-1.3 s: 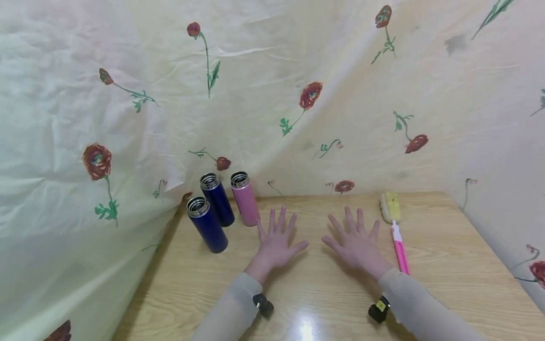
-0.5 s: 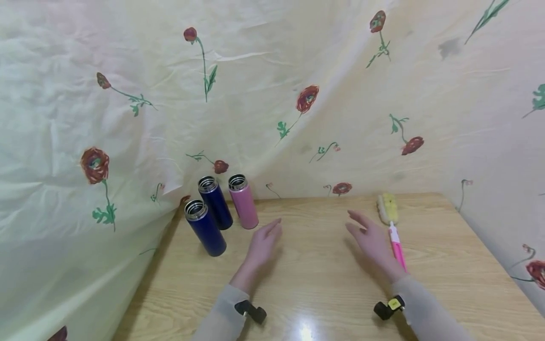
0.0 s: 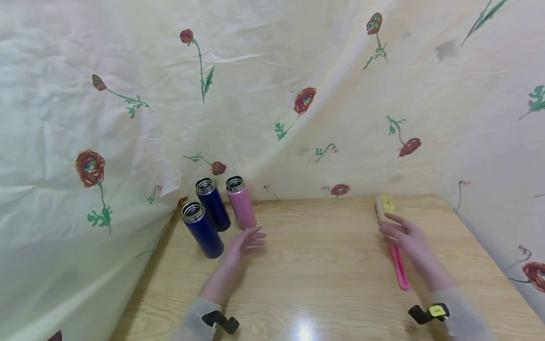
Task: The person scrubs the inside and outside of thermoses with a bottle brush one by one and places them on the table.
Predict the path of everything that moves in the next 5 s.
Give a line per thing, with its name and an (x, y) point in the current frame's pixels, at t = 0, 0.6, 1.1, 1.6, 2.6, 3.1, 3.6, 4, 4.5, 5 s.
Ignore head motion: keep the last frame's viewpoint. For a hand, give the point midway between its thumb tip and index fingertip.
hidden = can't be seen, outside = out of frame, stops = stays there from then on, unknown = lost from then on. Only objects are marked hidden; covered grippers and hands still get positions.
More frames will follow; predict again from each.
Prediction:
dark blue thermos: (204, 231) (204, 231) (204, 231) (204, 231) (204, 230) (203, 230) (205, 231) (209, 231) (221, 230) (241, 229)
pink-handled bottle brush with yellow sponge: (393, 241) (393, 241) (393, 241) (393, 241) (388, 239) (386, 239) (388, 230) (384, 226) (381, 216) (361, 203)
left hand: (264, 230) (221, 240) (186, 251) (182, 245) (208, 237) (209, 235) (212, 236) (215, 236) (229, 234) (247, 230)
right hand: (394, 221) (415, 242) (411, 248) (407, 253) (402, 258) (407, 255) (415, 242) (416, 232) (422, 216) (405, 205)

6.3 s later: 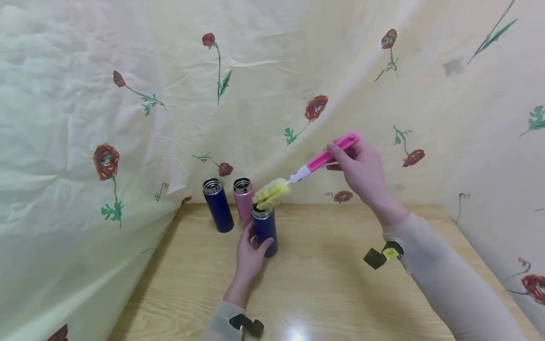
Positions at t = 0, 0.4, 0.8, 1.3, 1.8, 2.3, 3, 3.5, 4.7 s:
pink-handled bottle brush with yellow sponge: (305, 171) (288, 163) (275, 166) (269, 175) (268, 178) (268, 183) (263, 210) (265, 209) (285, 216)
right hand: (337, 145) (312, 127) (288, 133) (276, 148) (274, 152) (275, 156) (264, 190) (270, 194) (300, 200)

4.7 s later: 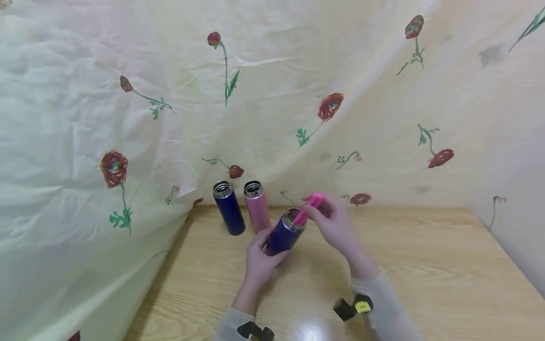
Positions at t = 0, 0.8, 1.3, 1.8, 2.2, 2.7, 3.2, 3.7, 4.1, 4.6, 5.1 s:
dark blue thermos: (284, 234) (301, 243) (300, 244) (297, 242) (295, 242) (291, 241) (296, 248) (304, 249) (305, 246) (302, 243) (300, 244)
pink-handled bottle brush with yellow sponge: (296, 223) (322, 233) (337, 229) (345, 228) (355, 228) (342, 228) (321, 242) (321, 242) (324, 234) (322, 234) (330, 232)
left hand: (293, 239) (308, 248) (304, 248) (302, 245) (300, 246) (295, 244) (299, 251) (306, 253) (307, 251) stops
right hand: (312, 206) (353, 211) (377, 209) (391, 212) (406, 212) (388, 221) (363, 232) (346, 231) (346, 222) (348, 221) (364, 218)

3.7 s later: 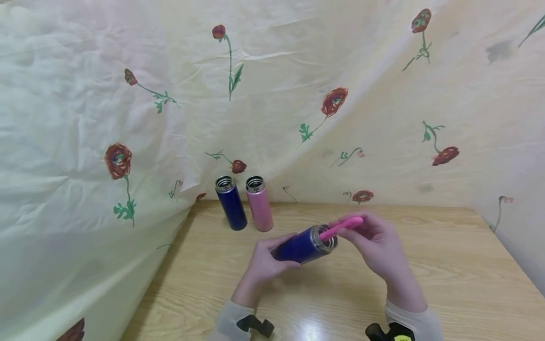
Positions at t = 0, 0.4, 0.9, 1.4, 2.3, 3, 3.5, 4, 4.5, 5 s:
pink-handled bottle brush with yellow sponge: (322, 238) (325, 230) (323, 230) (331, 228) (349, 226) (362, 223) (347, 232) (328, 240) (332, 243) (332, 243)
right hand: (348, 228) (347, 218) (349, 218) (366, 215) (391, 211) (410, 206) (388, 226) (361, 236) (357, 243) (358, 238)

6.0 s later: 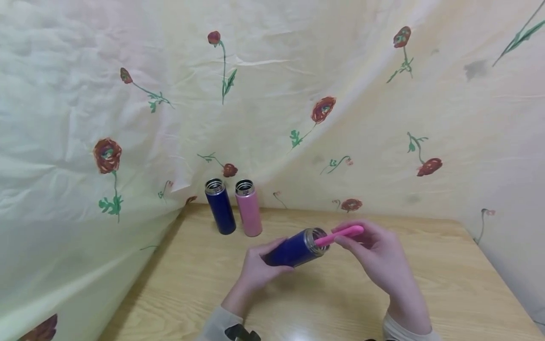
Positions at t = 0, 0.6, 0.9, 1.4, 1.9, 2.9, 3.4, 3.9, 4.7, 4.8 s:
dark blue thermos: (296, 248) (296, 248) (297, 248) (302, 248) (297, 248) (291, 245) (291, 251) (291, 253) (285, 243) (285, 243)
pink-handled bottle brush with yellow sponge: (317, 242) (317, 240) (316, 236) (319, 235) (340, 231) (350, 229) (342, 239) (335, 239) (322, 230) (325, 229)
left hand: (299, 253) (299, 253) (299, 251) (304, 253) (300, 252) (294, 250) (295, 253) (295, 256) (290, 248) (288, 247)
right hand: (345, 235) (344, 231) (343, 222) (351, 217) (382, 214) (401, 209) (388, 229) (376, 228) (350, 219) (358, 215)

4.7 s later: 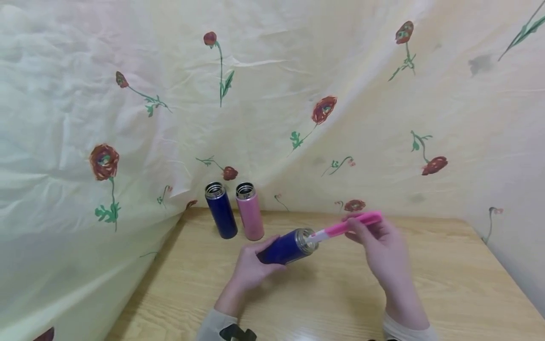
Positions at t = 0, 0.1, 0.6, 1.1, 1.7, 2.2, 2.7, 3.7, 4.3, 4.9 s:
pink-handled bottle brush with yellow sponge: (325, 233) (328, 233) (343, 228) (348, 228) (362, 230) (369, 231) (409, 222) (371, 223) (374, 219) (378, 219)
right hand: (355, 221) (362, 218) (387, 212) (393, 212) (412, 212) (421, 213) (473, 217) (425, 212) stops

